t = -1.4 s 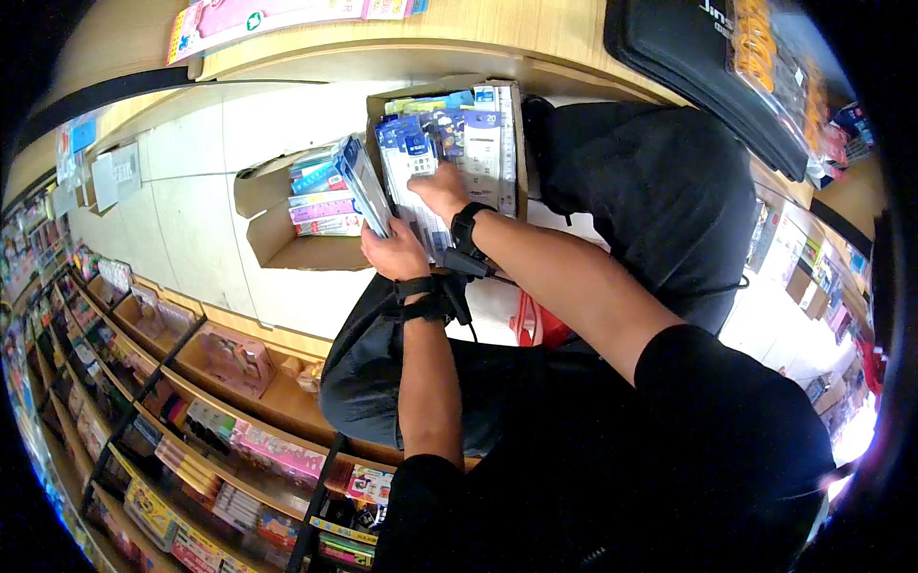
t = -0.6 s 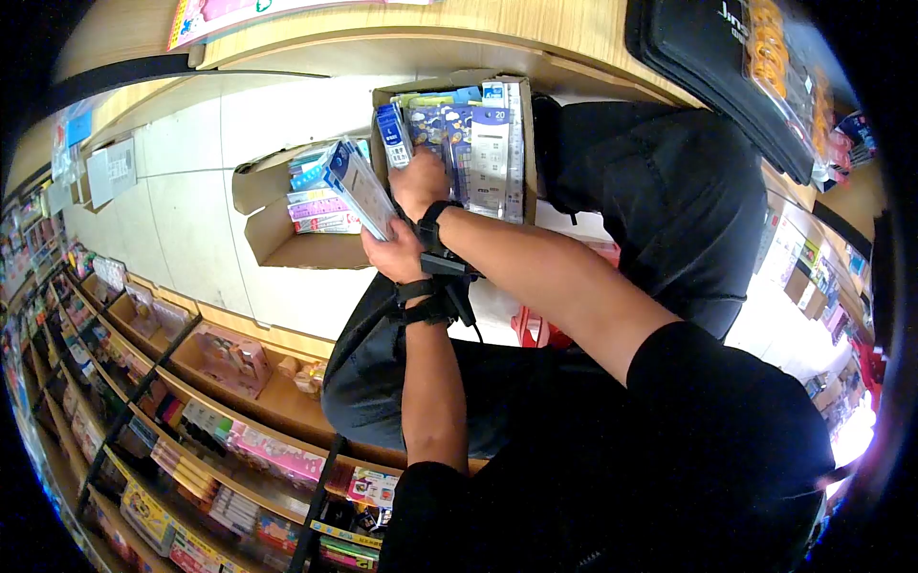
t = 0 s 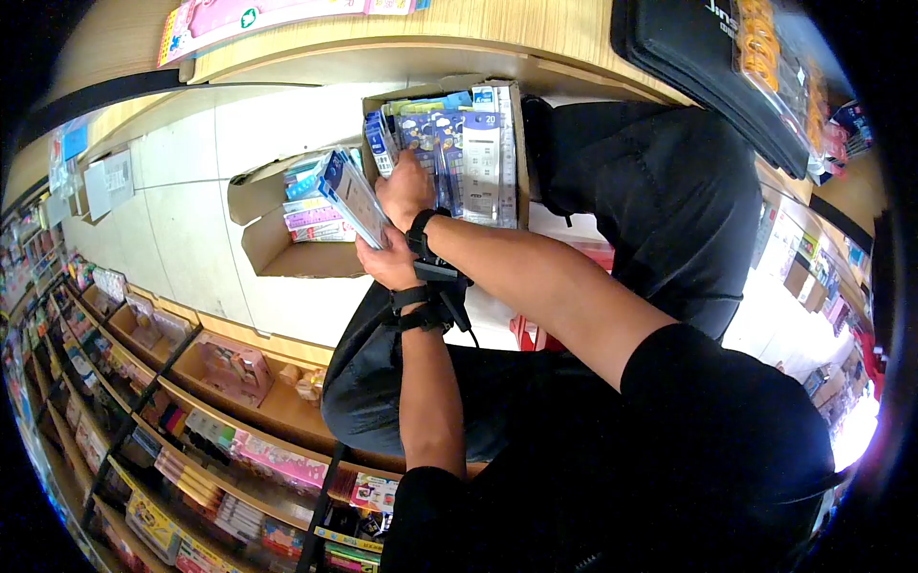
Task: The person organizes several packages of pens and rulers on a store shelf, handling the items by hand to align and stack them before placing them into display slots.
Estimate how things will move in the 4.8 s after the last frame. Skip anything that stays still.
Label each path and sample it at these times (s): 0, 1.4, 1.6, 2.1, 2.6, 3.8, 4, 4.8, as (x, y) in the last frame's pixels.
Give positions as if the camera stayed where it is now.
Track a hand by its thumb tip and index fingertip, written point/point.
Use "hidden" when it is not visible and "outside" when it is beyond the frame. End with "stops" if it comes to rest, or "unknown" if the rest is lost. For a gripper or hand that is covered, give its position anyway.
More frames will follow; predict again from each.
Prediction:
bunch of M&G ruler packs with blue tops: (384, 150) (567, 225) (555, 254) (476, 318) (477, 273) (415, 256) (425, 247) (476, 304)
small bundle of light blue ruler packs: hidden (457, 170) (431, 200) hidden hidden hidden hidden hidden
right hand: (384, 171)/(398, 159) (558, 214)/(530, 151) (554, 295)/(513, 226) (470, 305)/(428, 256) (451, 273)/(421, 228) (460, 266)/(431, 210) (455, 270)/(430, 213) (485, 357)/(436, 293)

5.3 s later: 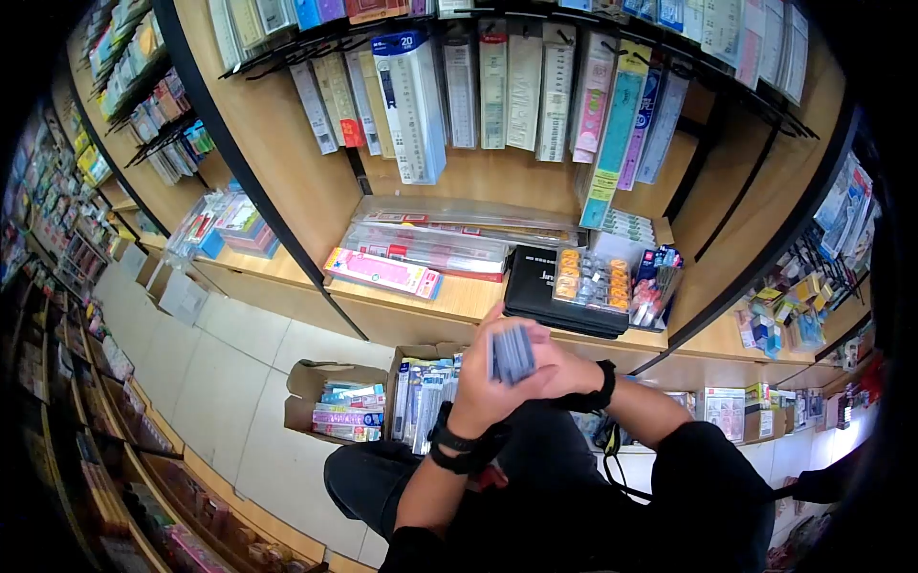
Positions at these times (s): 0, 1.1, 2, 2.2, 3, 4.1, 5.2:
bunch of M&G ruler packs with blue tops: (511, 354) (454, 346) (510, 343) (505, 336) (478, 326) (424, 152) (515, 199)
left hand: (552, 364)/(527, 323) (479, 352)/(475, 338) (525, 371)/(499, 333) (514, 367)/(469, 345) (501, 360)/(477, 356) (486, 240)/(465, 215) (452, 180)/(401, 158)
right hand: (507, 395)/(481, 342) (509, 358)/(500, 330) (511, 357)/(507, 322) (499, 337)/(500, 296) (481, 299)/(477, 274) (439, 182)/(446, 160) (507, 210)/(504, 207)

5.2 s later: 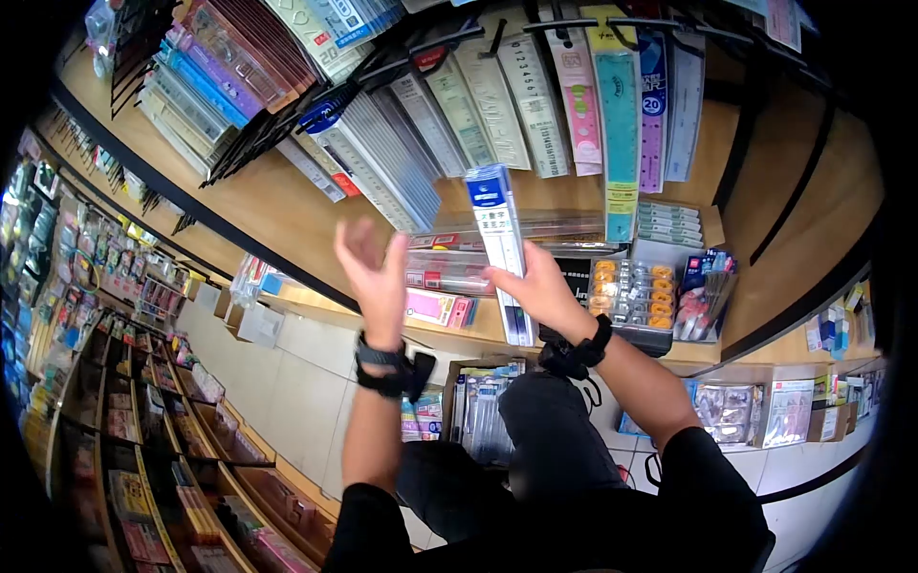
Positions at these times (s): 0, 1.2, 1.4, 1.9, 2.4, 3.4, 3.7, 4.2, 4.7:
bunch of M&G ruler packs with blue tops: (501, 251) (368, 200) (357, 220) (342, 242) (344, 215) (335, 204) (327, 213) stops
stack of clear 20 cm ruler packs: (373, 163) (343, 147) (337, 163) (321, 189) (337, 325) (386, 351) (384, 351) (383, 351) (392, 349)
left hand: (418, 255)/(372, 232) (355, 187)/(358, 174) (347, 207)/(351, 192) (333, 242)/(336, 219) (324, 342)/(342, 310) (376, 356)/(387, 341) (373, 357)/(385, 344) (377, 356)/(383, 341) (382, 357)/(395, 344)
right hand: (489, 270)/(491, 259) (395, 231)/(387, 201) (393, 248)/(378, 215) (379, 273)/(367, 235) (335, 244)/(338, 226) (317, 223)/(322, 202) (309, 228)/(318, 216) (308, 225)/(308, 216) (305, 227)/(305, 216)

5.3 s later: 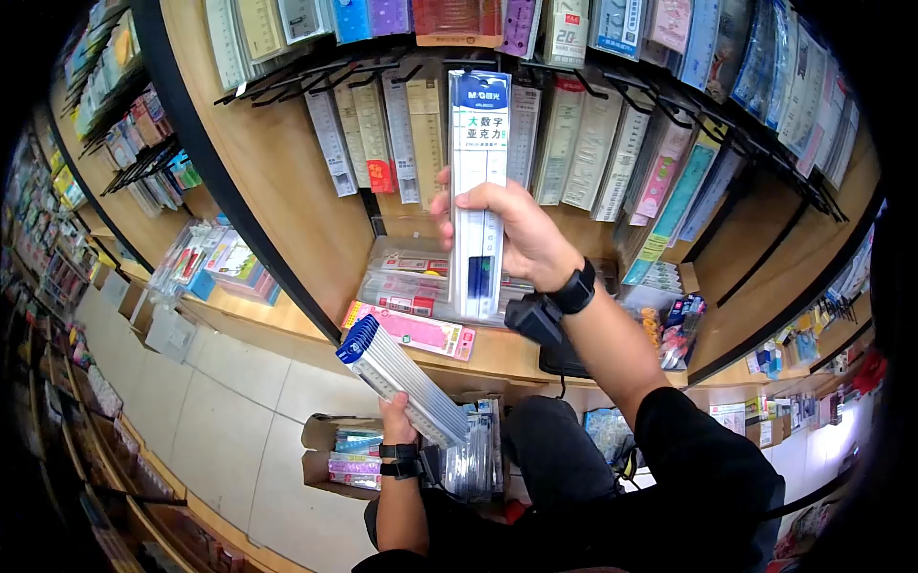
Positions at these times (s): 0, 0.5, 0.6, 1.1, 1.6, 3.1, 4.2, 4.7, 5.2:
bunch of M&G ruler packs with blue tops: (478, 193) (478, 192) (473, 185) (475, 181) (476, 167) (477, 188) (478, 178) (497, 243) (502, 265)
stack of clear 20 cm ruler packs: (403, 382) (397, 383) (395, 382) (397, 384) (398, 384) (402, 380) (445, 346) (398, 397) (455, 441)
left hand: (399, 388)/(397, 372) (392, 389)/(391, 373) (390, 391)/(390, 374) (392, 390)/(391, 374) (393, 390)/(393, 373) (398, 387)/(397, 370) (377, 349)/(416, 294) (409, 399)/(400, 386) (473, 454)/(445, 451)
right hand: (461, 192)/(440, 173) (463, 194)/(439, 181) (451, 193)/(436, 181) (455, 188)/(442, 172) (460, 185)/(453, 169) (456, 180)/(441, 182) (448, 183)/(442, 177) (453, 185)/(447, 186) (457, 191)/(450, 196)

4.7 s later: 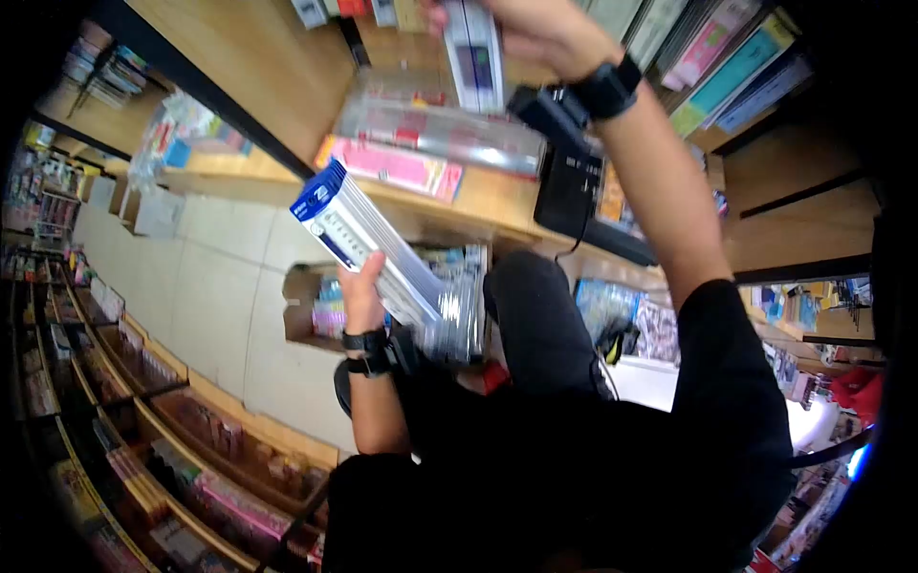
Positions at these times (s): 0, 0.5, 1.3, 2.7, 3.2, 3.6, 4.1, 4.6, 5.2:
bunch of M&G ruler packs with blue tops: (473, 50) (480, 79) outside outside outside outside outside outside outside
stack of clear 20 cm ruler packs: (366, 244) (439, 292) (461, 317) stops
left hand: (375, 247)/(369, 231) (456, 309)/(427, 303) (496, 73)/(409, 29) (473, 83)/(430, 64) (475, 73)/(440, 37) (472, 75)/(427, 38) (464, 86)/(415, 40) (462, 72)/(425, 36) (488, 49)/(448, 36)

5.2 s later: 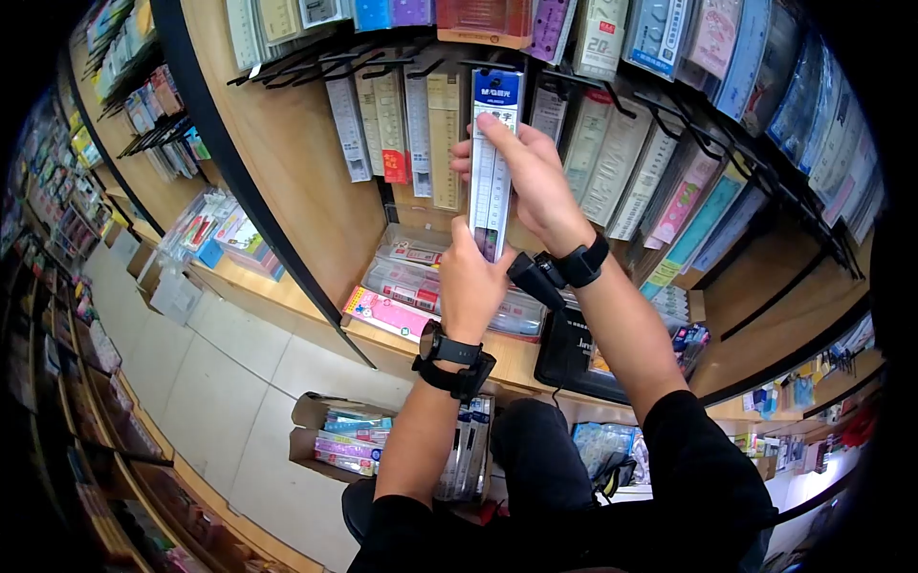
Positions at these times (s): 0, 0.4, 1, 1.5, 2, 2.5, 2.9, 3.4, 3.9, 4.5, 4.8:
bunch of M&G ruler packs with blue tops: (492, 163) (494, 142) (498, 128) (495, 114) (501, 120) (501, 120) hidden hidden hidden hidden hidden
stack of clear 20 cm ruler packs: (466, 456) (466, 456) (466, 456) (466, 456) (466, 456) (466, 456) (466, 456) (449, 450) (435, 455) stops
left hand: (507, 241)/(477, 227) (510, 209)/(465, 180) (511, 194)/(457, 154) (529, 128)/(461, 94) (527, 133)/(462, 101) (487, 168)/(448, 143) (340, 378)/(336, 368) (454, 464)/(411, 447) (457, 470)/(413, 453) (461, 462)/(435, 451) (471, 464)/(448, 450)
right hand: (485, 118)/(472, 123) (490, 141)/(526, 115) (498, 148)/(534, 120) (598, 271)/(609, 236) (592, 241)/(600, 198) (519, 134)/(500, 97) (447, 352)/(438, 342) (484, 392)/(478, 386) (443, 435)/(440, 425) (423, 403)/(429, 400) (420, 405)/(427, 400)

